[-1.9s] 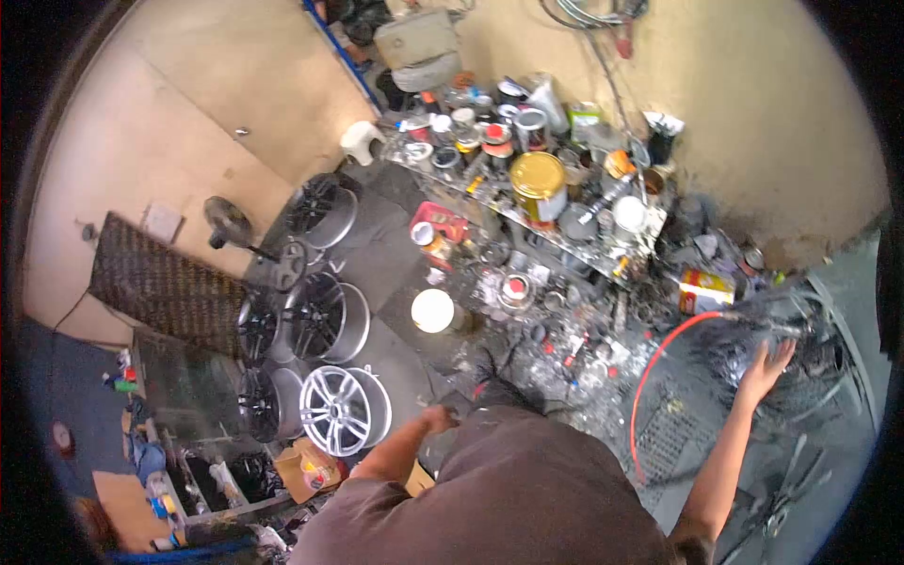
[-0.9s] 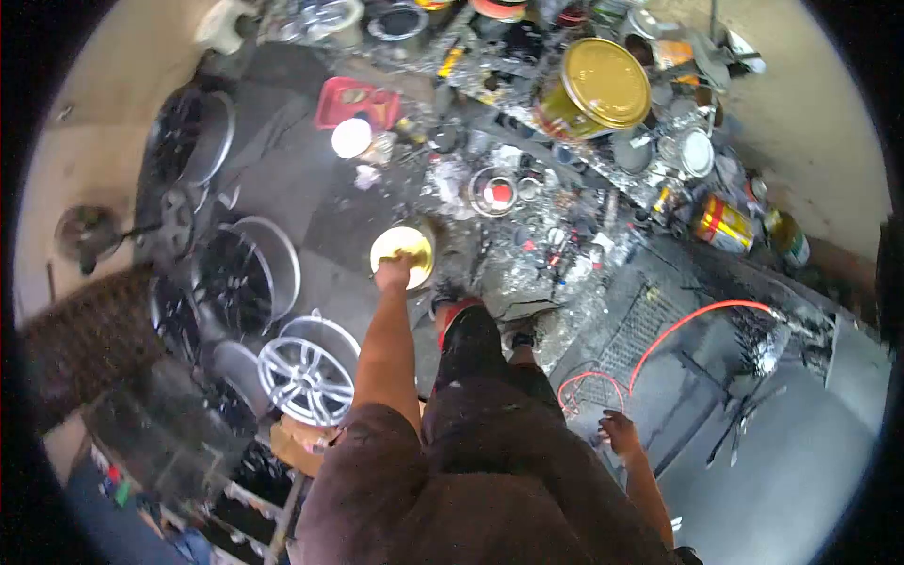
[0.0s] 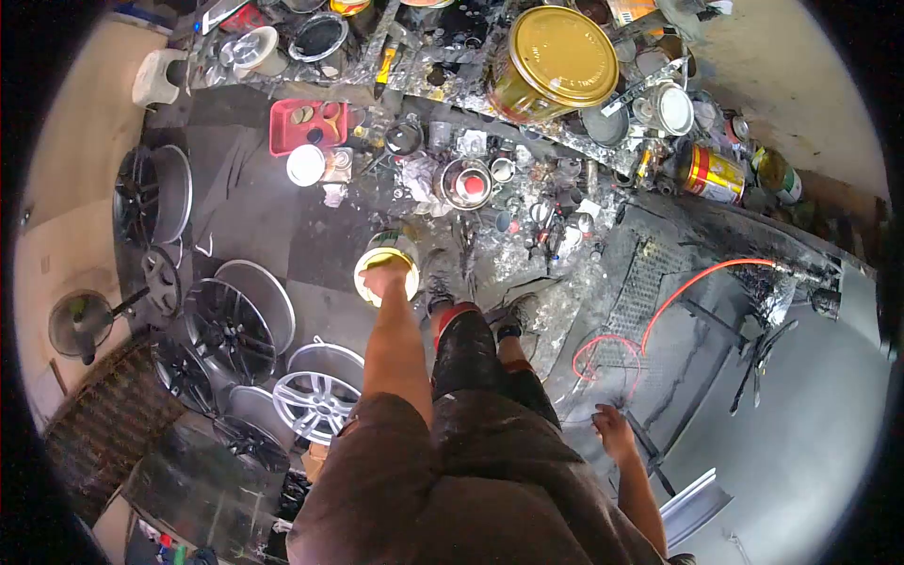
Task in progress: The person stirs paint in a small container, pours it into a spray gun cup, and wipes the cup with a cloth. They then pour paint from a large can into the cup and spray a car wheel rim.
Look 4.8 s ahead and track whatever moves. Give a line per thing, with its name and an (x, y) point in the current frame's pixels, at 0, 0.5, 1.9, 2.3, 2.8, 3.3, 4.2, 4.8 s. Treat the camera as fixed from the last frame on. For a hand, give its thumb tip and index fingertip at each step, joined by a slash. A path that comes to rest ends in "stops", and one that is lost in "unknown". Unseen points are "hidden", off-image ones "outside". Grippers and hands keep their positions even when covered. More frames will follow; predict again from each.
green and white paint can with gold lid: (387, 271) (402, 275) (682, 275) (701, 293) (704, 298) (698, 297) stops
left hand: (395, 262)/(367, 266) (414, 267)/(414, 264) (735, 268)/(708, 245) (738, 272)/(719, 254) (745, 276)/(721, 258) (746, 284)/(721, 268) (749, 288)/(724, 271) (738, 286)/(717, 274)
right hand: (596, 415)/(597, 405) (585, 407)/(588, 395) (698, 304)/(679, 302) (724, 320)/(705, 315) (725, 327)/(707, 323) (717, 329)/(699, 322) stops

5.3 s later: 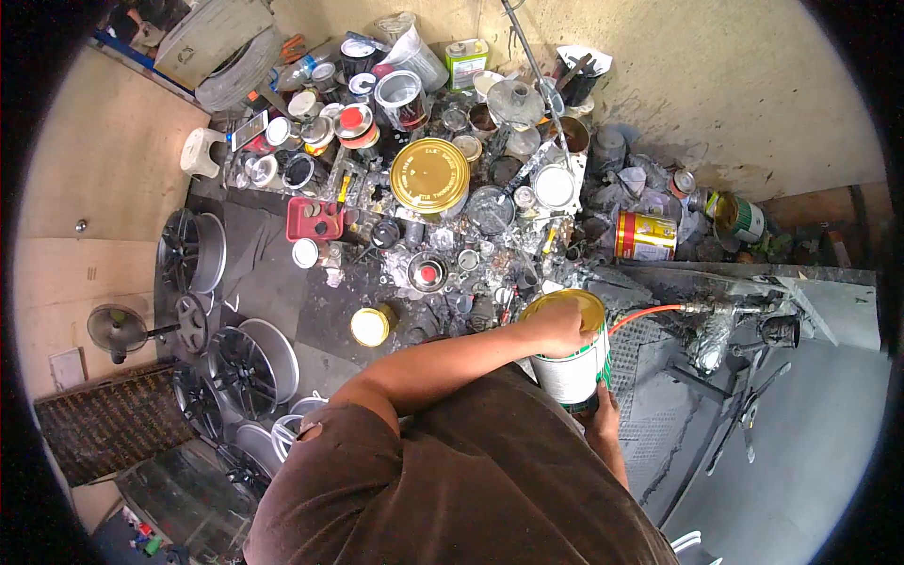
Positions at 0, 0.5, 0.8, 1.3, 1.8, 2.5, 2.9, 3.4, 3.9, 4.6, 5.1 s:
green and white paint can with gold lid: (568, 350) (568, 350) (566, 345) (542, 317) (408, 329) (349, 330) stops
small round lid: hidden hidden hidden hidden hidden hidden hidden hidden (432, 497) (435, 516) (438, 528)
left hand: (593, 331)/(570, 328) (594, 334)/(570, 324) (594, 334)/(570, 324) (571, 359)/(549, 345) (433, 336)/(426, 335) (362, 341)/(356, 329) (390, 393)/(394, 375) (363, 388)/(376, 372) (421, 503)/(436, 495) (410, 474)/(418, 458) (434, 534)/(443, 523)
right hand: (603, 381)/(594, 381) (605, 380)/(594, 380) (599, 374)/(587, 374) (549, 334)/(542, 330) (555, 357)/(555, 358) (499, 451)/(503, 445) (472, 455)/(476, 451) (427, 497)/(429, 495) (350, 508)/(351, 505) outside outside

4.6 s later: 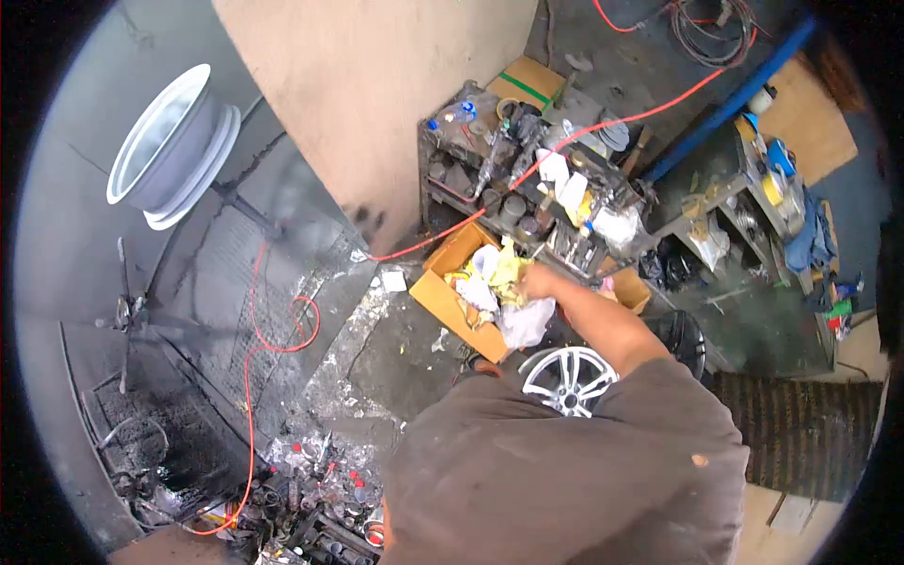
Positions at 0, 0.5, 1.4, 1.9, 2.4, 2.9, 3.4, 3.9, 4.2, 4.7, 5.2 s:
white paper paint strainer: hidden hidden (400, 291) (390, 301) (397, 308) (406, 313) (380, 292) (482, 244) (523, 225) (362, 456) (327, 530)
stack of white paper strainers: (572, 192) (575, 187) (412, 295) (405, 302) (412, 309) (426, 320) (473, 291) (560, 222) hidden hidden hidden
small round lid: (385, 451) (393, 422) (372, 286) (365, 302) (371, 306) (376, 305) (388, 332) (398, 353) hidden hidden hidden
left hand: (405, 484)/(397, 485) (398, 418)/(389, 417) (414, 303)/(366, 275) (387, 302)/(378, 281) (390, 306)/(385, 285) (420, 314)/(372, 298) (389, 286)/(365, 286) (418, 348)/(400, 343) (416, 415)/(420, 419) (363, 460)/(344, 457) (343, 533)/(340, 529)
right hand: (518, 287)/(519, 280) (571, 181)/(573, 181) (405, 275)/(411, 279) (394, 276)/(392, 290) (400, 282)/(400, 292) (409, 306)/(408, 309) (449, 273)/(427, 255) (564, 199)/(565, 205) (522, 207)/(517, 208) (359, 442)/(356, 440) (327, 517)/(327, 513)

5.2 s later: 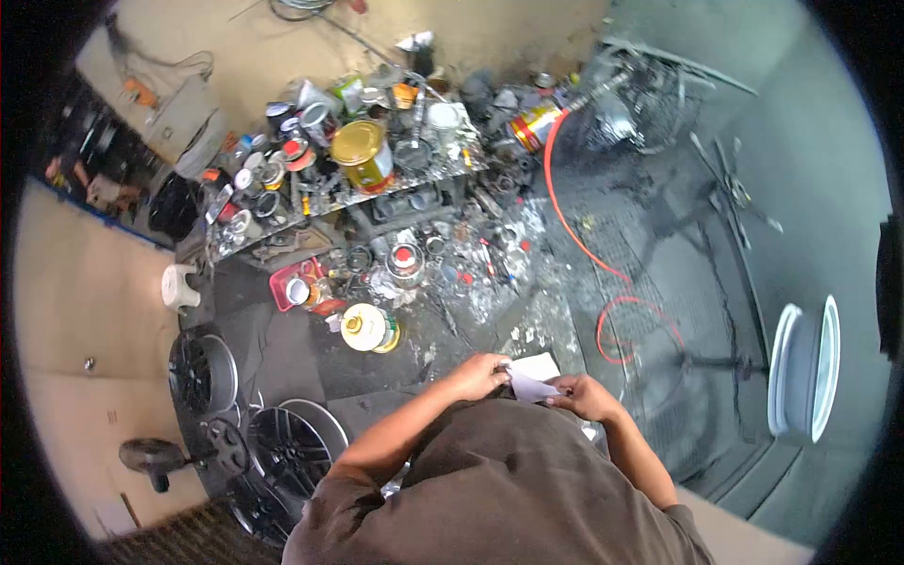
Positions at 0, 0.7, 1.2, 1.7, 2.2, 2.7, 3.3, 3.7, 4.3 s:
white paper paint strainer: (533, 377) (679, 39) (661, 48) (662, 47) (653, 38) (600, 66) stops
small round lid: hidden (535, 233) (509, 226) (457, 189) (427, 191) hidden hidden hidden hidden
left hand: (509, 374)/(511, 369) (544, 235)/(536, 228) (521, 222)/(510, 223) (466, 184)/(460, 186) (432, 181)/(427, 186) (409, 168)/(402, 187) (403, 173)/(407, 181) (444, 278)/(448, 270) (560, 242)/(559, 240)
right hand: (549, 397)/(545, 390) (679, 56)/(681, 52) (663, 61)/(668, 56) (668, 62)/(674, 52) (674, 50)/(677, 35) (611, 117)/(605, 100) (596, 208)/(598, 202) (621, 257)/(626, 259) (647, 262)/(647, 268)

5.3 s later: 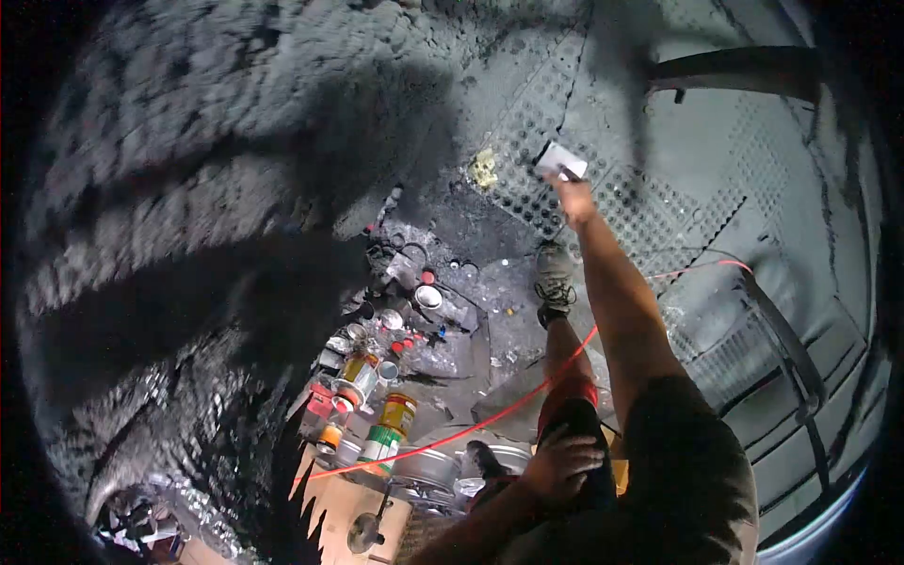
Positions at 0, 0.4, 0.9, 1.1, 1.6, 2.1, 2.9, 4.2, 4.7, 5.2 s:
white paper paint strainer: (561, 162) (526, 404) (380, 564) outside hidden hidden hidden hidden hidden hidden
left hand: (579, 475)/(597, 460) (531, 474)/(526, 453) (359, 547)/(373, 539) outside unknown
right hand: (550, 185)/(558, 169) (537, 446)/(538, 422) outside outside unknown

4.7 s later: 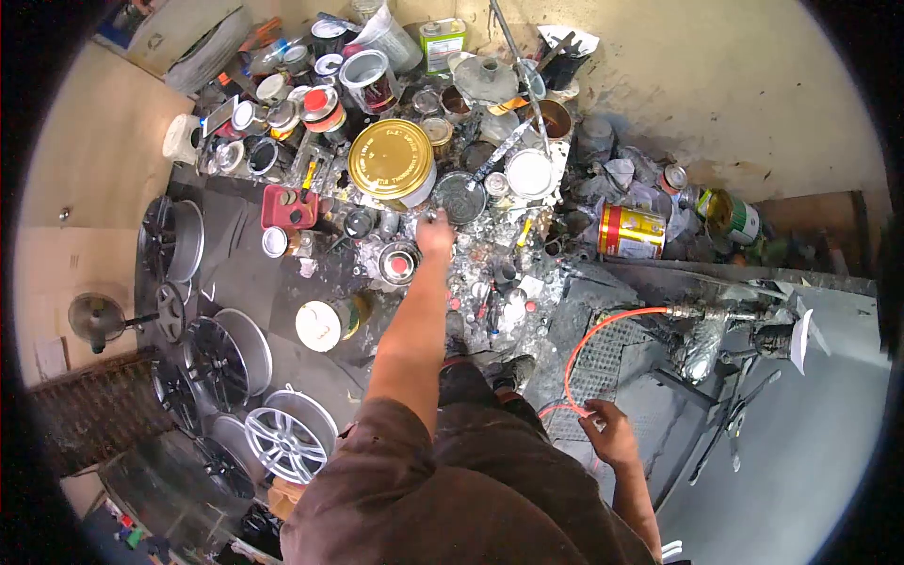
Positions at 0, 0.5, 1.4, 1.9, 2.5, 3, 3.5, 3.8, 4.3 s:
mixing cup of gray paint: (459, 198) (458, 198) (453, 213) (452, 249) (575, 413) (649, 489) (662, 489) (673, 478) (660, 472)
paint-covered stirring stick: (500, 151) (501, 152) (489, 160) (493, 220) (654, 400) (695, 489) (696, 497) (708, 489) (703, 482)
left hand: (443, 205)/(438, 216) (437, 203)/(431, 207) (431, 225)/(423, 218) (422, 255)/(414, 249) (544, 410)/(537, 399) (639, 483)/(633, 478) (663, 492)/(655, 473) (673, 492)/(656, 459) (655, 483)/(650, 463)
right hand: (584, 419)/(590, 402) (569, 433)/(576, 418) (561, 432)/(571, 417) (543, 396)/(573, 363) (624, 415)/(614, 371) (670, 486)/(666, 469) (682, 487)/(673, 475) (693, 482)/(684, 464) (692, 476)/(682, 456)

